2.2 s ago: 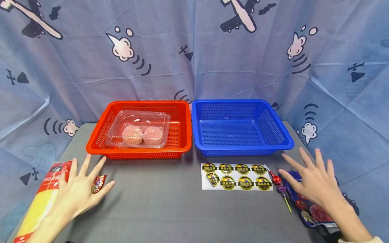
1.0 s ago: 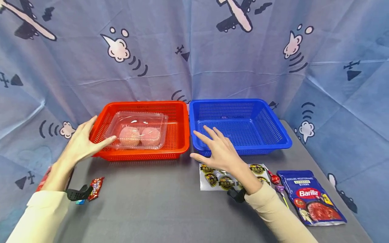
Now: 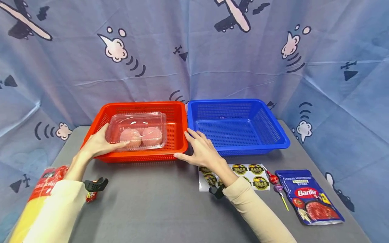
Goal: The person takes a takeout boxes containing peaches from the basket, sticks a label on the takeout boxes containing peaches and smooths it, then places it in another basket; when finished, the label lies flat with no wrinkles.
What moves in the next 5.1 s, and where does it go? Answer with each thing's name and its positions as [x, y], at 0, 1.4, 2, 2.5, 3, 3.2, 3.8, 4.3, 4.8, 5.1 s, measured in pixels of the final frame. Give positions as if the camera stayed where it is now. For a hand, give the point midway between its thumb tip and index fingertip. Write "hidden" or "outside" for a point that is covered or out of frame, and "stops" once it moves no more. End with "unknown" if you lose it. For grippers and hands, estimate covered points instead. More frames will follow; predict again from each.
clear plastic box of peaches: [135, 131] [132, 129] [135, 131] [131, 122] [125, 127] [127, 136] [138, 181] [144, 194] [156, 188] [156, 188]
left hand: [127, 133] [118, 122] [122, 124] [111, 118] [95, 126] [95, 137] [102, 179] [113, 193] [130, 185] [139, 185]

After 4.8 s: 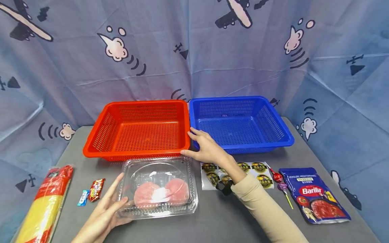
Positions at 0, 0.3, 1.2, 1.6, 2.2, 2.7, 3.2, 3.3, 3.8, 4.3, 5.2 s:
left hand: [132, 184] [141, 184] [144, 182] stops
right hand: [192, 141] [192, 143] [205, 160] [214, 172] [216, 177] [217, 179] [218, 181] [218, 181] [219, 181] [220, 183] [218, 180]

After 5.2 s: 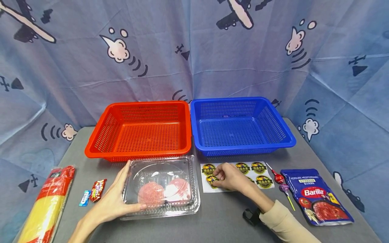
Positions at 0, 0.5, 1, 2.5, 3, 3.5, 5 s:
round black and yellow label: [212, 181] [212, 181] [212, 182] [213, 182] [212, 183] [210, 182] [216, 188]
white sheet of round labels: [245, 173] [244, 173] [242, 174] [241, 172] [238, 174] [235, 174] [244, 178]
right hand: [219, 181] [221, 182] [223, 183] [222, 183] [220, 184] [218, 183] [224, 188]

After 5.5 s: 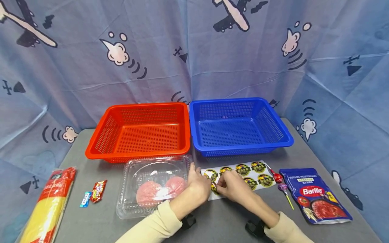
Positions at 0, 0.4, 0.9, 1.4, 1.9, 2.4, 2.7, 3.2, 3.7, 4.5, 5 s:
round black and yellow label: [215, 188] [215, 189] [214, 193] [218, 182] [198, 172] [171, 173] [165, 176] [159, 179] [156, 178] stops
white sheet of round labels: [242, 176] [242, 176] [241, 176] [234, 171] [234, 177] stops
left hand: [216, 182] [215, 184] [214, 182] [215, 176] [173, 171] [155, 174] [158, 175] [158, 178] [156, 178] [157, 180] [157, 182]
right hand: [225, 189] [224, 190] [224, 193] [227, 184] [208, 176] [182, 176] [176, 178] [170, 181] stops

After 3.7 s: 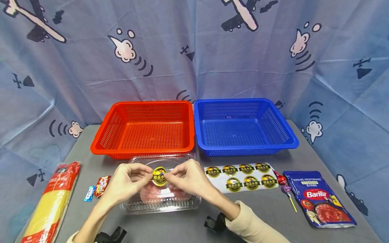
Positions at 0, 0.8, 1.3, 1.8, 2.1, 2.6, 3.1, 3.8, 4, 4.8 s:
left hand: [160, 176] [160, 178] [160, 180] [159, 178] [159, 182] [160, 182] [160, 182] [160, 183] [159, 183] [140, 176]
right hand: [172, 178] [172, 179] [172, 179] [161, 181] [160, 179] [166, 178] [171, 179] [178, 182] [179, 184] [250, 138]

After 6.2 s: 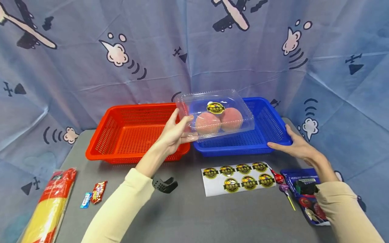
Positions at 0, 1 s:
clear plastic box of peaches: [215, 115] [228, 127]
round black and yellow label: [215, 108] [231, 124]
left hand: [194, 111] [217, 127]

